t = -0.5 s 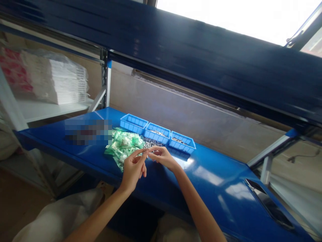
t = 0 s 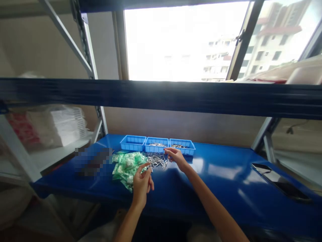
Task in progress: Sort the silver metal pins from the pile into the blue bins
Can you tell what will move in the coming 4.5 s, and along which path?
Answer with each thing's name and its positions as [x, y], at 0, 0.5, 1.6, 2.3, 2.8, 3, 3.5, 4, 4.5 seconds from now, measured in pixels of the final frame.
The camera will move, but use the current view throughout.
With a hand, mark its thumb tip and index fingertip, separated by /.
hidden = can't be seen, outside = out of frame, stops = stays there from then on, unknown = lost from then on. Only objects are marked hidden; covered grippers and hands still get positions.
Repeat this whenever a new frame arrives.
silver metal pin: [165, 151] [164, 141] hidden hidden hidden hidden hidden hidden hidden
left hand: [153, 167]/[151, 164] [158, 170]/[157, 170] [173, 186]/[171, 178] [161, 169]/[160, 174] [155, 166]/[158, 165] [153, 165]/[154, 160] [157, 169]/[160, 164] [156, 167]/[159, 165] [155, 163]/[155, 158]
right hand: [166, 150]/[164, 151] [163, 143]/[162, 140] [181, 180]/[181, 177] [158, 161]/[162, 157] [158, 157]/[160, 158] [159, 157]/[159, 158] [157, 157]/[158, 159] [158, 155]/[159, 157] [160, 152]/[158, 153]

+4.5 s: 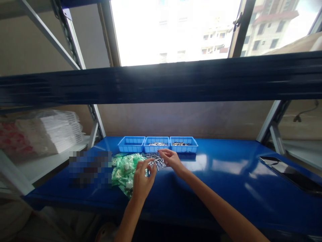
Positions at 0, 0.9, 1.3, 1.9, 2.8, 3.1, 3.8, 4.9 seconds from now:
silver metal pin: [158, 153] [155, 160] [156, 160] [155, 160] [163, 148] hidden hidden hidden
left hand: [155, 165]/[154, 159] [150, 164]/[149, 153] [158, 167]/[158, 165] [154, 165]/[153, 162] [155, 170]/[156, 162] [156, 176]/[158, 163] [145, 169]/[146, 163] [150, 172]/[153, 167]
right hand: [159, 152]/[157, 153] [155, 160]/[154, 157] [156, 158]/[156, 161] [155, 159]/[155, 165] [163, 147]/[162, 149] [158, 141]/[158, 140] [160, 169]/[161, 157] [157, 165]/[158, 160]

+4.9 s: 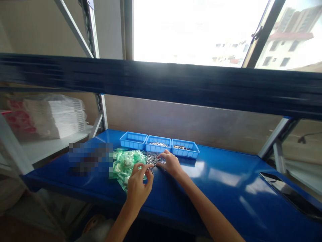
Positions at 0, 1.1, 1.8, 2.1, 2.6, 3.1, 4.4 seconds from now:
silver metal pin: [157, 160] [160, 148] hidden hidden hidden hidden hidden
silver metal pin: hidden hidden [154, 158] [155, 158] [152, 163] [151, 164] [161, 144]
left hand: [150, 171]/[153, 166] [153, 174]/[156, 169] [154, 173]/[158, 168] [152, 171]/[154, 163] [152, 166]/[151, 166] [151, 167]/[149, 169] [160, 178]/[160, 184]
right hand: [156, 164]/[157, 160] [160, 152]/[158, 148] [154, 159]/[152, 154] [155, 159]/[153, 155] [153, 162]/[150, 156] [152, 163]/[150, 167] [161, 146]/[160, 142]

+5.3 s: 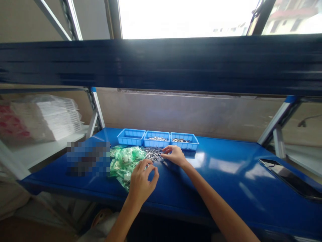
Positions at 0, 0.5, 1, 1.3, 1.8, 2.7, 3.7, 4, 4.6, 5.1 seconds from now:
silver metal pin: [161, 155] [153, 158] [154, 160] [153, 159] [152, 158] [149, 162] [155, 150] [164, 140] hidden hidden
left hand: [155, 168]/[156, 171] [153, 165]/[152, 161] [155, 166]/[154, 165] [155, 166]/[154, 164] [150, 163]/[149, 162] [152, 164]/[150, 164] [148, 164]/[151, 159] [151, 167]/[154, 164] stops
right hand: [160, 155]/[162, 152] [155, 161]/[151, 154] [155, 161]/[154, 160] [154, 159]/[150, 157] [154, 158]/[153, 161] [152, 163]/[151, 164] [154, 150]/[152, 152] [162, 140]/[162, 138] [158, 164]/[163, 152] [160, 157]/[161, 155]

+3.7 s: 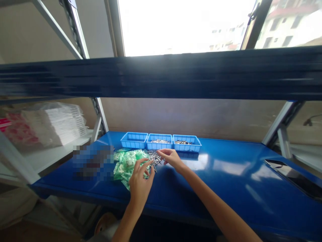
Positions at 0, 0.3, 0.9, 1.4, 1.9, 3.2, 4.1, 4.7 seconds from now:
silver metal pin: [157, 153] [166, 143] hidden hidden hidden hidden hidden hidden
silver metal pin: hidden hidden hidden hidden hidden [165, 159] [158, 157] [152, 164]
left hand: [152, 167]/[154, 162] [154, 170]/[158, 168] [155, 171]/[158, 168] [155, 171]/[158, 168] [155, 171]/[159, 168] [156, 171]/[159, 169] [156, 168]/[154, 169] [151, 166]/[149, 166]
right hand: [157, 153]/[155, 155] [165, 143]/[164, 141] [161, 167]/[166, 154] [163, 159]/[164, 157] [164, 155]/[166, 156] [166, 159]/[167, 158] [158, 156]/[158, 160] [152, 161]/[154, 170]

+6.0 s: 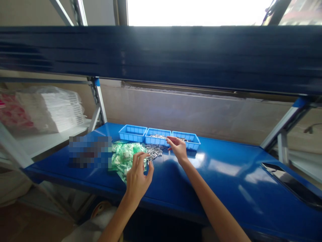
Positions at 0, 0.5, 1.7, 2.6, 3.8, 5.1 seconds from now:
silver metal pin: hidden hidden [162, 146] [161, 140] hidden hidden
left hand: [150, 162]/[150, 157] [151, 163]/[151, 158] [151, 163]/[152, 159] [149, 162]/[150, 149] [152, 161]/[152, 160] [156, 164]/[155, 162]
right hand: [167, 139]/[166, 137] [160, 149]/[160, 146] [162, 146]/[162, 146] [162, 140]/[160, 140] [151, 155]/[148, 145] [163, 140]/[161, 134]

